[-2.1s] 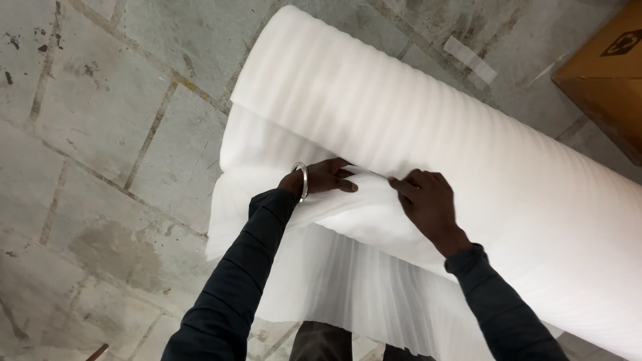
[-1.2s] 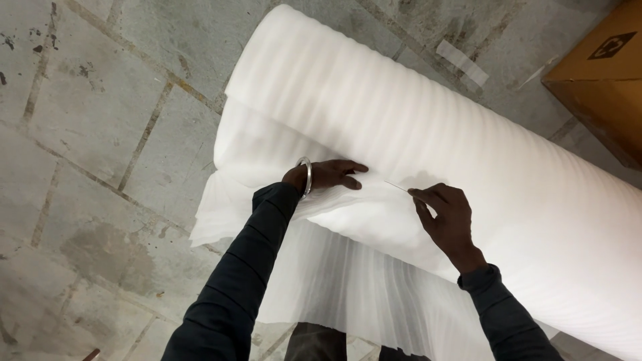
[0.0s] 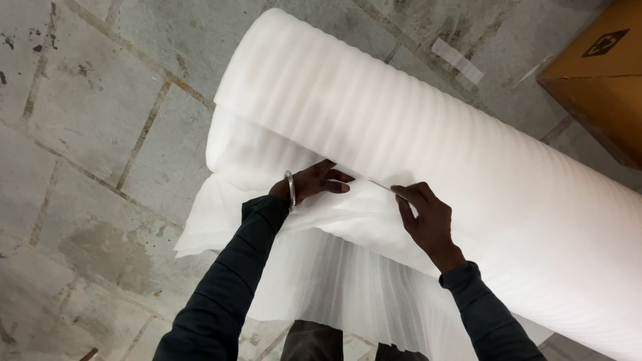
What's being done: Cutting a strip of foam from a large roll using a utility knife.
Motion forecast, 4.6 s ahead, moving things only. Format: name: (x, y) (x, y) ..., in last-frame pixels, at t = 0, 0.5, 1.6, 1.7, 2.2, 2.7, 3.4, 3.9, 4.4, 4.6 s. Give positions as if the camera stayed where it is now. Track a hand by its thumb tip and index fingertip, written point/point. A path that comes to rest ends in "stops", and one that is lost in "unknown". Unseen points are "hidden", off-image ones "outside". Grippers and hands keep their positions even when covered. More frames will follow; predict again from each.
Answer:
utility knife: (391, 190) (368, 179) (385, 186) (396, 192) (413, 190) (388, 192) (390, 191) (457, 211) (428, 202) (405, 193)
large white foam roll: (431, 196) (431, 192) (423, 187) stops
left hand: (349, 189)/(347, 167) (351, 195)/(352, 166) (351, 198)/(350, 165) (351, 199)/(349, 167) (361, 172)/(361, 162) (359, 192)/(350, 173) (361, 197)/(352, 171) (366, 196)/(367, 167) (374, 198)/(375, 182) (374, 199)/(376, 180)
right hand: (400, 197)/(395, 187) (380, 190)/(372, 180) (396, 197)/(388, 189) (406, 203)/(397, 194) (417, 197)/(416, 187) (399, 201)/(394, 191) (402, 203)/(394, 194) (458, 220)/(460, 209) (435, 210)/(435, 200) (414, 203)/(409, 194)

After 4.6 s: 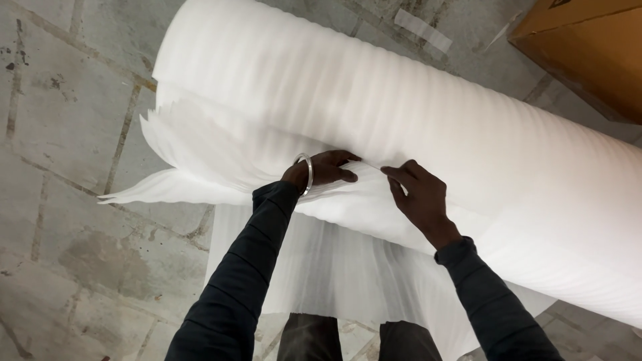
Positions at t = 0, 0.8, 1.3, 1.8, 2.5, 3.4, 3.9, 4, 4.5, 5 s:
utility knife: (381, 168) (369, 163) (408, 177) (389, 171) (412, 182) (402, 175) (417, 182) (418, 182) (411, 183) (386, 171)
left hand: (355, 180)/(357, 161) (356, 184)/(356, 161) (355, 189)/(355, 159) (360, 189)/(359, 160) (364, 191)/(367, 155) (363, 193)/(362, 157) (366, 189)/(365, 158) (364, 186)/(366, 160) (369, 181)/(369, 170) (369, 185)/(369, 164)
right hand: (392, 178)/(386, 169) (380, 172)/(373, 165) (418, 187)/(410, 180) (402, 179)/(394, 173) (424, 191)/(416, 182) (413, 187)/(405, 179) (427, 190)/(420, 181) (426, 190)/(421, 180) (421, 190)/(417, 178) (397, 179)/(390, 171)

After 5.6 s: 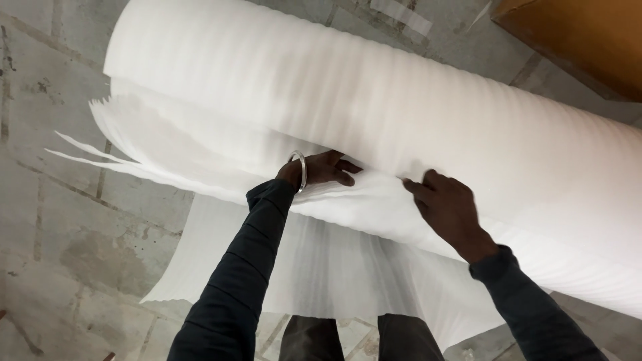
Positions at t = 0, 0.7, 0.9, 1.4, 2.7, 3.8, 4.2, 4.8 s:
utility knife: (403, 180) (376, 163) (380, 166) (393, 171) (397, 171) (387, 170) (387, 172) (393, 171)
left hand: (352, 185)/(354, 160) (357, 186)/(356, 157) (357, 188)/(357, 159) (363, 190)/(359, 146) (361, 191)/(356, 157) (367, 187)/(367, 168) (366, 183)/(367, 161) (366, 180)/(363, 156)
right hand: (416, 193)/(405, 182) (388, 173)/(380, 165) (393, 176)/(384, 169) (406, 179)/(397, 171) (410, 184)/(399, 174) (399, 176)/(389, 171) (400, 178)/(390, 172) (410, 184)/(395, 174)

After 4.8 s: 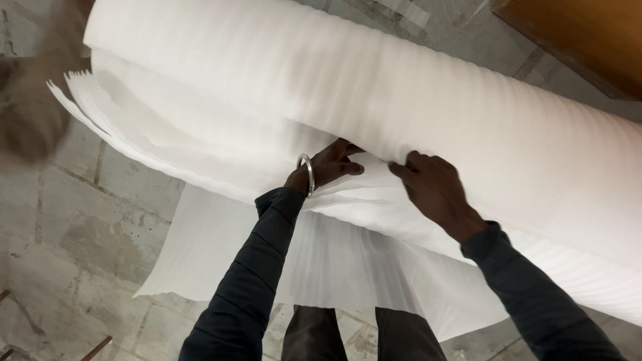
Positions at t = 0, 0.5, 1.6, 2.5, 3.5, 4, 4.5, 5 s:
utility knife: (389, 163) (401, 176) (447, 188) (429, 185) (423, 179) (415, 177) (401, 171) (413, 182)
left hand: (361, 172)/(359, 148) (366, 174)/(371, 157) (374, 180)/(381, 162) (375, 173)/(382, 160) (374, 176)/(382, 159) (379, 187)/(380, 158) (380, 188)/(377, 157) (382, 193)/(376, 166)
right hand: (406, 177)/(391, 167) (414, 184)/(405, 177) (454, 197)/(447, 187) (432, 194)/(429, 185) (434, 191)/(424, 182) (428, 187)/(419, 178) (413, 181)/(405, 174) (425, 191)/(417, 183)

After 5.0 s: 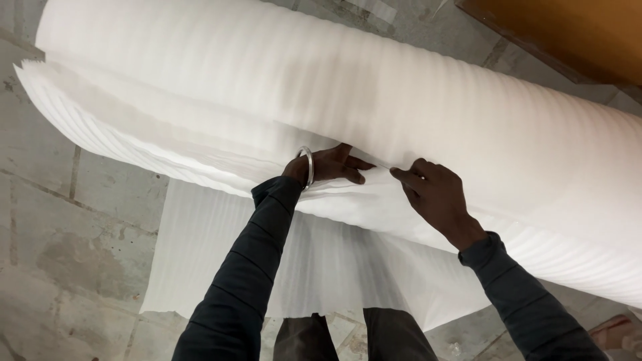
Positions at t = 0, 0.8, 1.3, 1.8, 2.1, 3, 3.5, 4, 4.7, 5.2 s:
utility knife: (390, 169) (409, 175) (381, 170) (392, 170) (408, 181) (416, 186) (436, 176) (432, 177) (431, 166) (394, 168)
large white foam roll: (347, 139) (336, 137) (336, 137) (334, 137) (331, 138) (337, 143) (341, 150) (334, 150) (337, 146) (334, 136)
left hand: (360, 184)/(354, 157) (362, 181)/(360, 155) (360, 182)/(360, 150) (359, 183)/(361, 150) (360, 181)/(366, 159) (363, 201)/(360, 183) (362, 236)/(360, 202) (364, 207)/(351, 179) (361, 169)/(360, 169) (376, 154)/(368, 151)
right hand: (403, 178)/(394, 170) (420, 184)/(410, 174) (394, 176)/(384, 168) (408, 184)/(395, 174) (421, 190)/(410, 181) (424, 193)/(419, 183) (434, 181)/(438, 167) (432, 182)/(434, 167) (430, 169)/(430, 155) (403, 174)/(398, 166)

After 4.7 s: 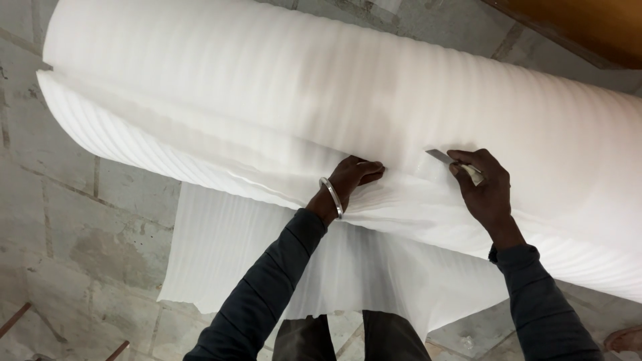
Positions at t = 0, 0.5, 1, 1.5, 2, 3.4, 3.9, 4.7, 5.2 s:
utility knife: (452, 163) (414, 164) (404, 155) (414, 160) (412, 162) (413, 163) (418, 166) (424, 170) (416, 171)
large white foam roll: (355, 139) (352, 129) (350, 127) (352, 127) (350, 127) (357, 127) (351, 126) (354, 128) (342, 128)
left hand: (378, 164)/(376, 164) (396, 149)/(386, 146) (388, 149)/(397, 136) (387, 144)/(396, 136) (386, 148)/(397, 139) (381, 164)/(397, 149) (388, 157)/(393, 153) (378, 166)/(395, 155) (391, 153)/(389, 154)
right hand: (451, 167)/(451, 152) (423, 170)/(419, 162) (411, 160)/(408, 156) (423, 166)/(421, 163) (425, 172)/(417, 162) (426, 173)/(419, 163) (428, 174)/(420, 166) (435, 178)/(429, 170) (429, 180)/(422, 169)

